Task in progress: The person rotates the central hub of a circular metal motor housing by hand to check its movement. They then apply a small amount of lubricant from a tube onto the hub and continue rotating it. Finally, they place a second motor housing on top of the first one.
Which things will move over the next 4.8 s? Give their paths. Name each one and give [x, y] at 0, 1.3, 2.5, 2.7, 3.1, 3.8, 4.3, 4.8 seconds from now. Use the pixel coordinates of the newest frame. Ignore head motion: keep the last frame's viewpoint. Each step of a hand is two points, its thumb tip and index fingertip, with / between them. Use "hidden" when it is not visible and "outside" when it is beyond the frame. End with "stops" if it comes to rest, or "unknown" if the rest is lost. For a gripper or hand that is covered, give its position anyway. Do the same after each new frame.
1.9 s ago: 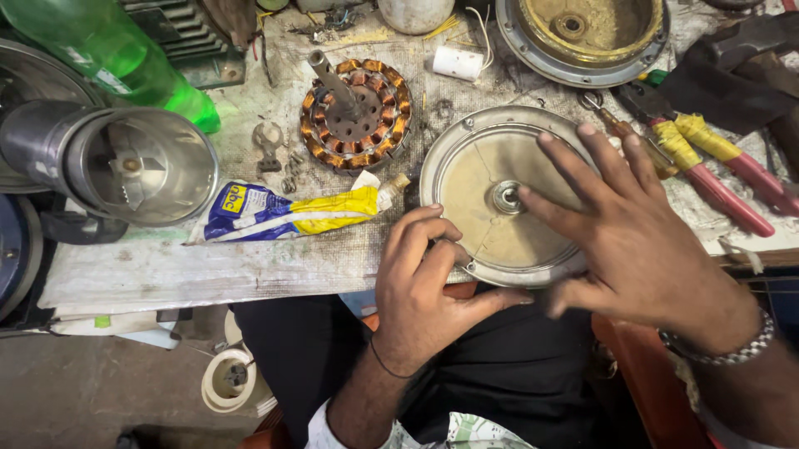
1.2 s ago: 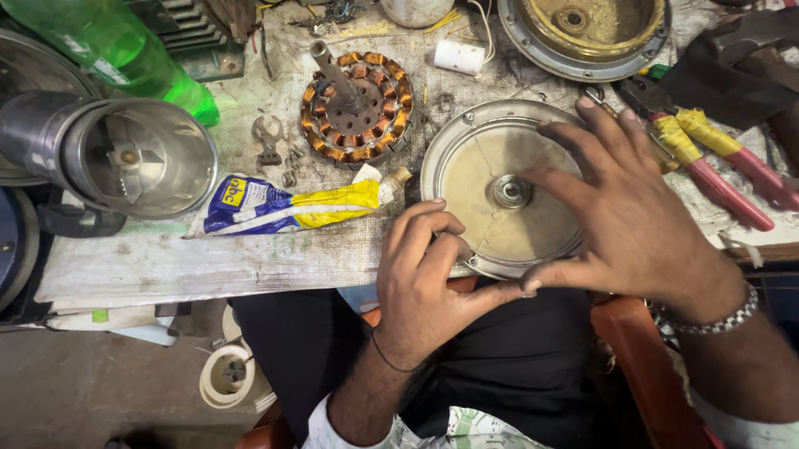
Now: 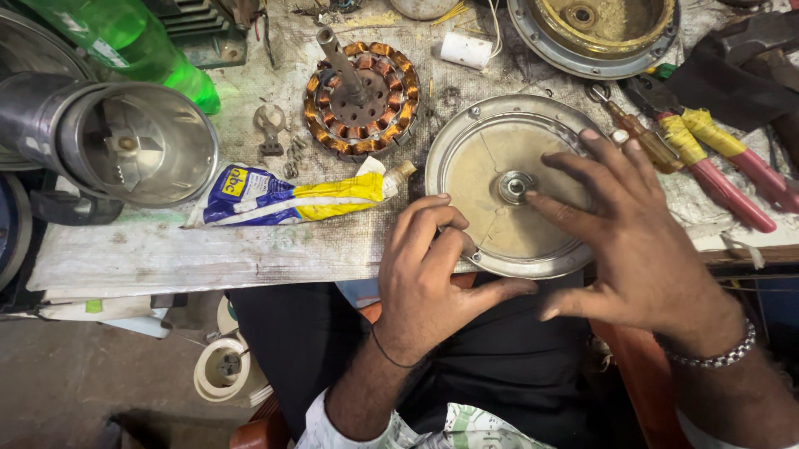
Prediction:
left hand: [526, 286]/[468, 248] [529, 289]/[468, 247] [531, 291]/[468, 252] [531, 291]/[465, 251] [530, 289]/[466, 252] [528, 298]/[470, 252] [509, 286]/[452, 233] [518, 283]/[464, 215]
right hand: [545, 319]/[540, 198] [508, 274]/[521, 172] [529, 273]/[505, 173] [529, 283]/[506, 171] [548, 275]/[551, 165] [535, 284]/[540, 164] [530, 262]/[584, 152] [545, 207]/[521, 167]

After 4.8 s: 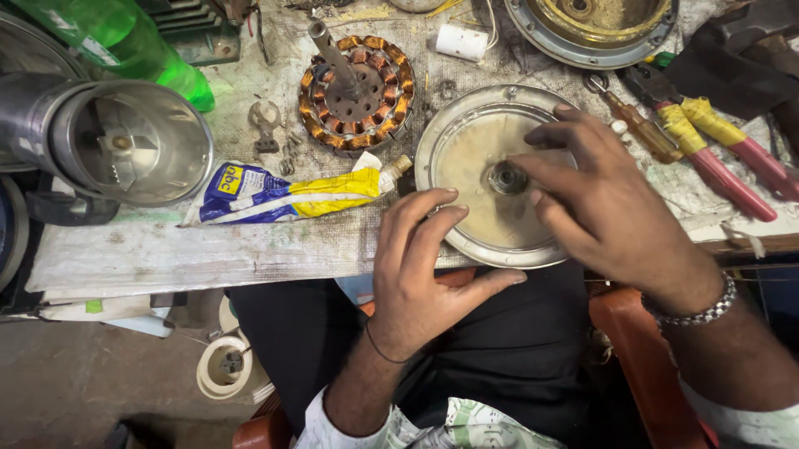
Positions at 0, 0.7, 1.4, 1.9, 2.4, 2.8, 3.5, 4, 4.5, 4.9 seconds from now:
right hand: [543, 200]/[519, 160] [544, 216]/[501, 181] [526, 234]/[508, 180] [525, 219]/[511, 159] [542, 223]/[515, 168] [529, 233]/[537, 162] [513, 266]/[512, 180] [524, 262]/[522, 170] [530, 284]/[527, 165] [540, 307]/[539, 171]

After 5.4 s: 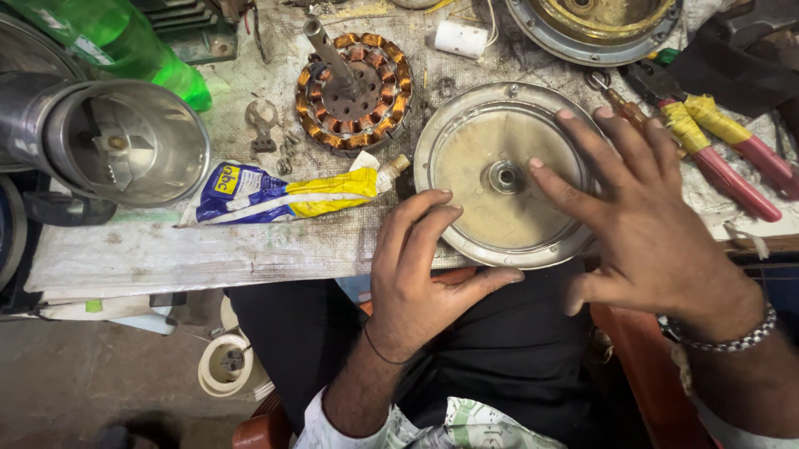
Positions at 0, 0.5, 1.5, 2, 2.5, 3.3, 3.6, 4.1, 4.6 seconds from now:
right hand: [567, 308]/[539, 174] [553, 298]/[534, 173] [548, 274]/[533, 156] [548, 321]/[512, 203] [543, 312]/[538, 191] [537, 300]/[526, 182] [540, 319]/[529, 184] [547, 310]/[540, 177] [534, 321]/[526, 192]

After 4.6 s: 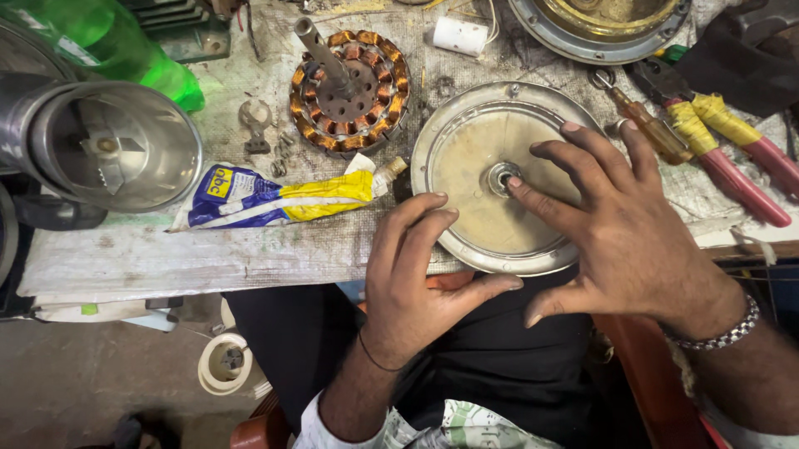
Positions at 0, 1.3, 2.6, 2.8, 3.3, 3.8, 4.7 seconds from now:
right hand: [534, 325]/[527, 192] [546, 297]/[518, 170] [525, 284]/[514, 168] [514, 286]/[509, 173] [574, 252]/[514, 175] [565, 295]/[516, 175] [576, 295]/[530, 189]

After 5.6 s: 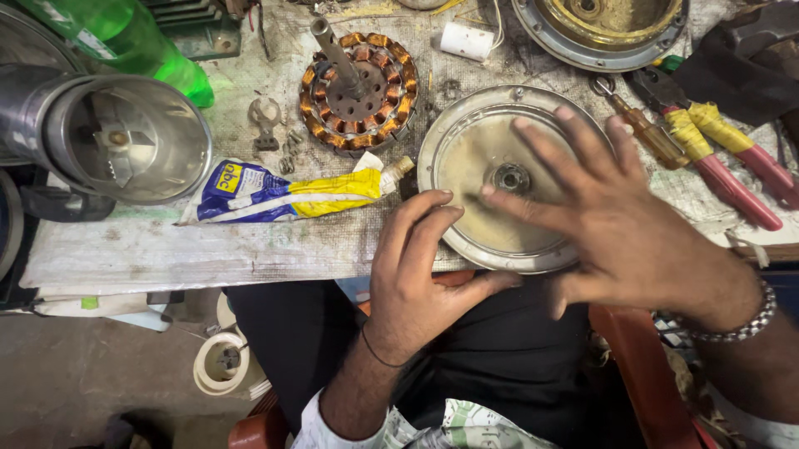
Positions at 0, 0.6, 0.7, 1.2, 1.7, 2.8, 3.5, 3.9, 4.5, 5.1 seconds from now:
right hand: [555, 307]/[496, 195] [559, 301]/[539, 174] [532, 284]/[521, 161] [554, 288]/[525, 165] [535, 286]/[539, 162] [519, 272]/[526, 156] [556, 316]/[505, 192] [555, 299]/[507, 190] [559, 303]/[503, 196] [542, 298]/[536, 186]

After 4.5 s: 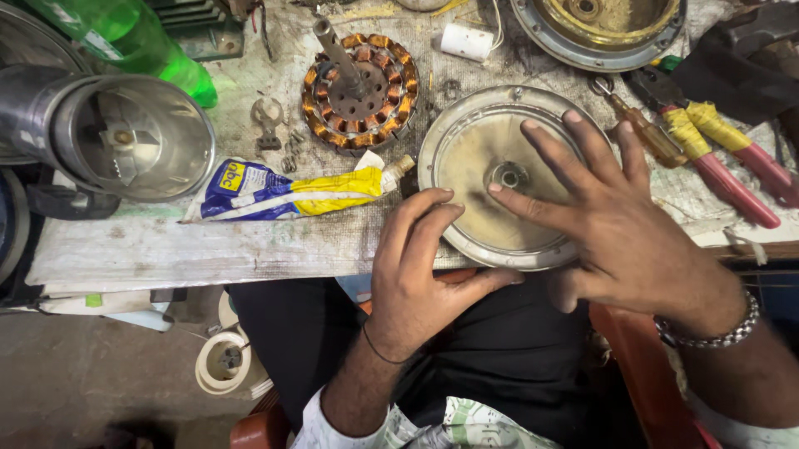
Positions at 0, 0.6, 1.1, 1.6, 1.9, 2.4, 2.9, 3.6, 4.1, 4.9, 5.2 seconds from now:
right hand: [559, 301]/[503, 196] [542, 296]/[536, 185] [537, 290]/[542, 183] [536, 289]/[509, 184] [550, 287]/[531, 183] [552, 292]/[534, 182] [534, 291]/[513, 173] [538, 301]/[500, 203] [539, 272]/[512, 174] [553, 254]/[524, 160] [554, 269]/[524, 170]

